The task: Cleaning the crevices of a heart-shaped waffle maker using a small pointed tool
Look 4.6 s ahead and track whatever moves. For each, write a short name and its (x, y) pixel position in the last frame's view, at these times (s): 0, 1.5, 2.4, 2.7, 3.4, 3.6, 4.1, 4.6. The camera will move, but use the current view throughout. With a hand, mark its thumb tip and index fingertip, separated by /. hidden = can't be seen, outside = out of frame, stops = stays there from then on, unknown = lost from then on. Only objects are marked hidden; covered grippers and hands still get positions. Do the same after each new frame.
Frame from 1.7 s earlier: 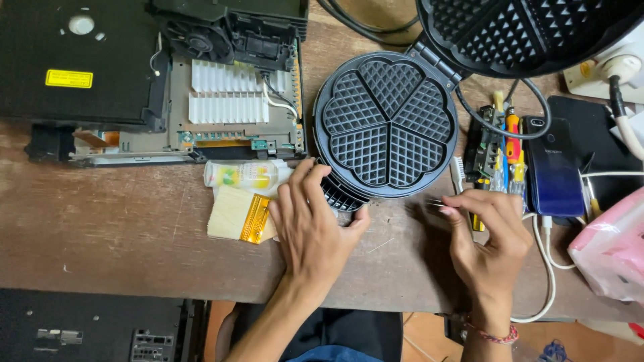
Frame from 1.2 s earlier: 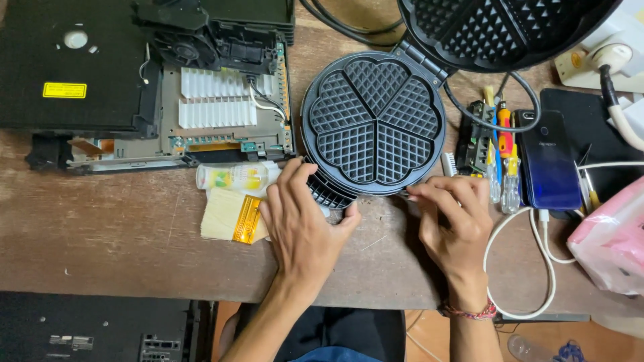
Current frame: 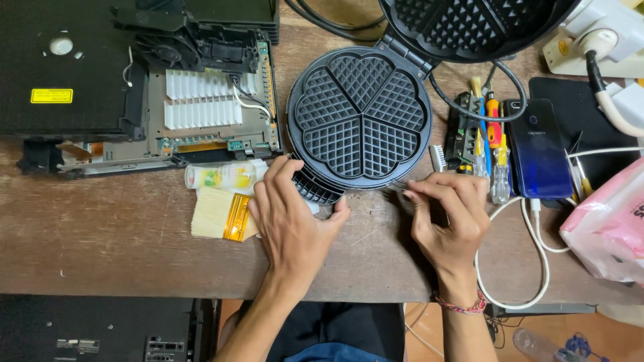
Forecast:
metal tweezers: (404, 187) (411, 189) (421, 186) (409, 189) (434, 185) (416, 191) (417, 190) (431, 179)
right hand: (410, 184)/(414, 185) (405, 187)/(414, 183) (418, 186)/(427, 184) (403, 188)/(412, 186) (429, 183)/(438, 181) (411, 189)/(421, 185) (412, 191)/(421, 183) (430, 179)/(436, 176)

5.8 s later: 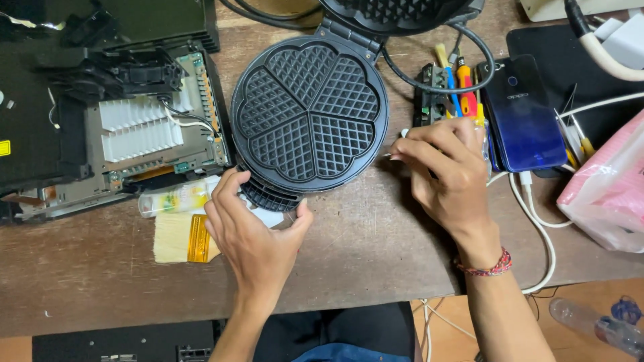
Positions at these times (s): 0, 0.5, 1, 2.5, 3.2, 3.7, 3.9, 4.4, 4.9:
right hand: (402, 143)/(397, 146) (400, 143)/(393, 145) (386, 149)/(387, 151) (392, 149)/(391, 152) (382, 153)/(382, 155) (381, 159)/(380, 157) (385, 162)/(381, 159) (388, 162)/(381, 162) (390, 156)/(379, 158)

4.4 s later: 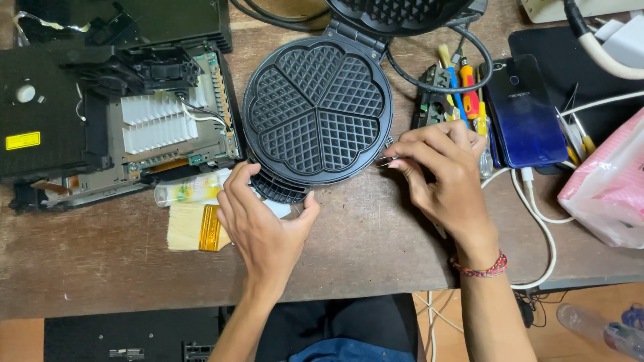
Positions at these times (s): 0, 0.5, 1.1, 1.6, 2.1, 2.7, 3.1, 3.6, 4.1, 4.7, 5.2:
metal tweezers: (387, 159) (385, 158) (383, 159) (385, 156) (382, 158) (379, 159) (379, 163) (379, 160) (376, 164) (370, 170) (377, 161)
right hand: (392, 156)/(385, 156) (394, 150)/(383, 152) (382, 160)/(374, 151) (381, 162)/(380, 153) (382, 160)/(383, 154) (381, 161)/(379, 158) (381, 164)/(379, 159) (384, 156)/(385, 160) (381, 163)/(382, 166) (373, 166)/(385, 173) (376, 162)/(380, 162)

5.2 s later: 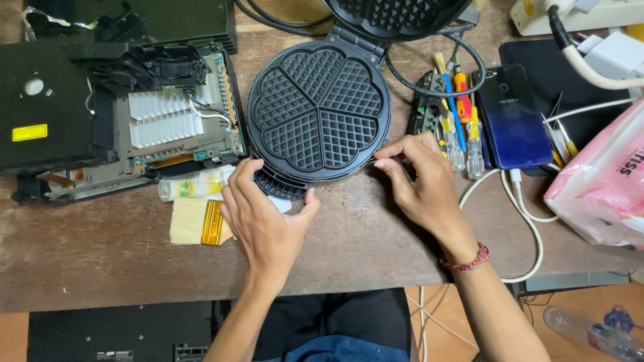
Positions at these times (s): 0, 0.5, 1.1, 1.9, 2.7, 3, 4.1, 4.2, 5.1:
metal tweezers: (376, 159) (376, 158) (395, 142) (380, 155) (370, 167) (366, 170) (347, 179) stops
right hand: (376, 159)/(379, 160) (378, 158)/(378, 160) (392, 146)/(394, 137) (388, 146)/(385, 149) (371, 163)/(371, 161) (365, 167)/(368, 166) (345, 177)/(345, 166) (345, 179)/(346, 166) (340, 182)/(344, 169)

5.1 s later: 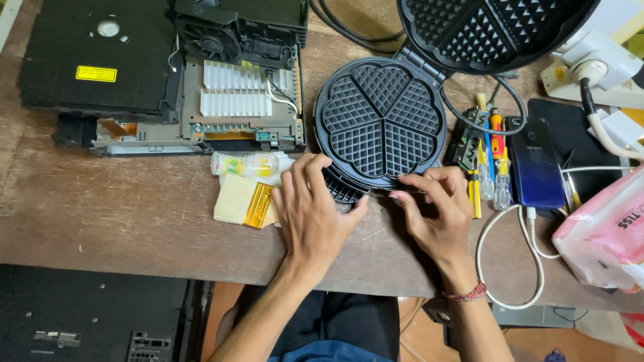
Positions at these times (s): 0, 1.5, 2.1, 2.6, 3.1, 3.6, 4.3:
left hand: (361, 200)/(328, 161) (366, 203)/(330, 167) (371, 211)/(334, 171) (371, 215)/(330, 161) (378, 214)/(328, 168) stops
right hand: (394, 189)/(402, 178) (392, 188)/(405, 184) (393, 190)/(396, 183) (410, 196)/(409, 197) (416, 195)/(407, 191) (415, 198)/(408, 193) (407, 195)/(397, 190)

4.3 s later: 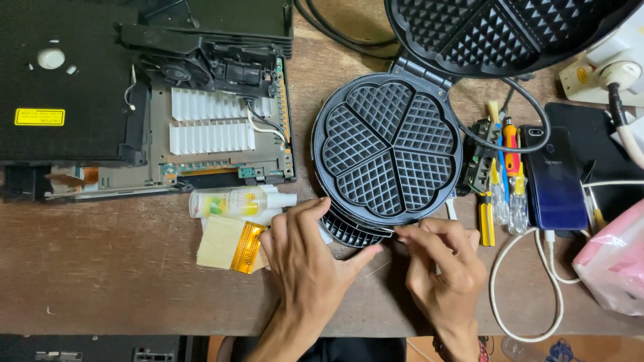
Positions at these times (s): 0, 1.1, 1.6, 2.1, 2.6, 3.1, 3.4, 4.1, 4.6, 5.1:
metal tweezers: (392, 231) (401, 236) (388, 239) (392, 241) (376, 237) (378, 238) (389, 242) (375, 240) (396, 240) (400, 237)
right hand: (412, 231)/(401, 228) (421, 239)/(413, 236) (413, 245)/(402, 240) (418, 243)/(407, 242) (399, 240)/(392, 237) (399, 240)/(392, 239) (406, 246)/(403, 244) (393, 244)/(389, 242) (418, 245)/(411, 244) (420, 240)/(415, 240)

